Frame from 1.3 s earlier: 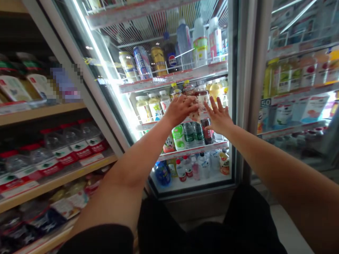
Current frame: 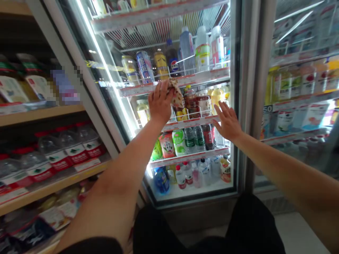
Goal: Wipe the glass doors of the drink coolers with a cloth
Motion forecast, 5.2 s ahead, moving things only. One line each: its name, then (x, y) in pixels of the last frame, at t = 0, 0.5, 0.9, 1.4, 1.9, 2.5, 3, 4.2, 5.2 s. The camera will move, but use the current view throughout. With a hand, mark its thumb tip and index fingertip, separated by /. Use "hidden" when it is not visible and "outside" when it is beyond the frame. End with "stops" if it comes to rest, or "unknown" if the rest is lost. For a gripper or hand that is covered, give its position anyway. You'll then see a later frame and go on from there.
beige patterned cloth: (174, 94) (158, 101) (165, 107) (146, 122) (165, 143) (159, 149) (164, 157) (197, 150) (182, 122)
left hand: (171, 99)/(176, 91) (153, 108)/(159, 98) (167, 118)/(165, 105) (148, 129)/(146, 117) (166, 151)/(166, 141) (161, 158)/(159, 149) (166, 166)/(164, 157) (196, 157)/(198, 145) (178, 131)/(182, 120)
right hand: (212, 121)/(214, 104) (199, 129)/(198, 116) (193, 120)/(192, 105) (193, 127)/(192, 113) (180, 136)/(175, 124) (179, 155)/(171, 147) (187, 168)/(176, 160) (217, 165)/(207, 156) (210, 142)/(204, 130)

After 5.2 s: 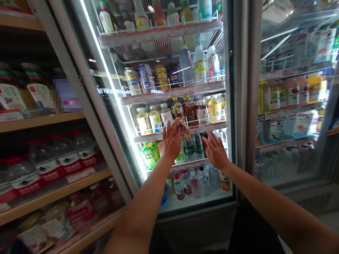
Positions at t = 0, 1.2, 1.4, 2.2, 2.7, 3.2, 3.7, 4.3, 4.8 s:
beige patterned cloth: (182, 130) (146, 145) (145, 143) (141, 121) (169, 120) (192, 124) (210, 136) (180, 143) (176, 161)
left hand: (178, 138)/(182, 128) (143, 155)/(146, 143) (142, 152)/(144, 140) (140, 132)/(141, 120) (166, 127)/(169, 116) (185, 127)/(191, 118) (201, 142)/(210, 131) (162, 144)/(162, 133) (150, 155)/(150, 145)
right hand: (209, 149)/(203, 138) (184, 151)/(178, 140) (182, 152)/(176, 143) (179, 137)/(172, 128) (200, 140)/(193, 131) (211, 140)/(205, 131) (207, 142)/(207, 128) (188, 150)/(180, 141) (182, 166)/(173, 158)

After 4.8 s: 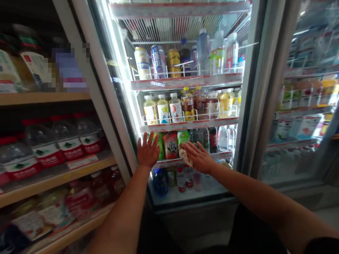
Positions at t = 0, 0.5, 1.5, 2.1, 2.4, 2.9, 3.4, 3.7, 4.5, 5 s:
beige patterned cloth: (185, 154) (177, 140) (180, 150) (172, 132) (179, 119) (184, 122) (185, 121) (183, 122) (177, 121) (173, 104)
left hand: (159, 146)/(159, 136) (156, 145)/(153, 134) (156, 145)/(152, 134) (156, 145)/(153, 134) (156, 144)/(153, 133) (164, 129)/(162, 116) stops
right hand: (191, 159)/(182, 151) (185, 145)/(174, 141) (188, 155)/(176, 153) (181, 135)/(167, 131) (187, 125)/(176, 117) (191, 127)/(180, 118) (192, 126)/(181, 117) (191, 127)/(180, 119) (186, 123)/(175, 114) (180, 112)/(171, 100)

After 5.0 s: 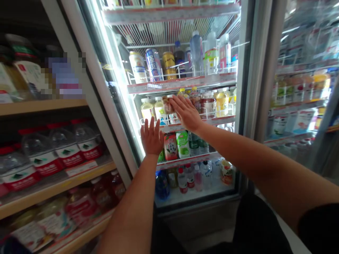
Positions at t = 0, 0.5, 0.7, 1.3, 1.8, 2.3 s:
beige patterned cloth: (169, 105) (167, 101) (169, 101) (187, 97) (188, 109) (190, 117)
right hand: (177, 112)/(167, 101) (175, 110)/(162, 99) (178, 107)/(166, 97) (193, 105)/(186, 91) (194, 114)/(185, 105) (197, 122)/(186, 114)

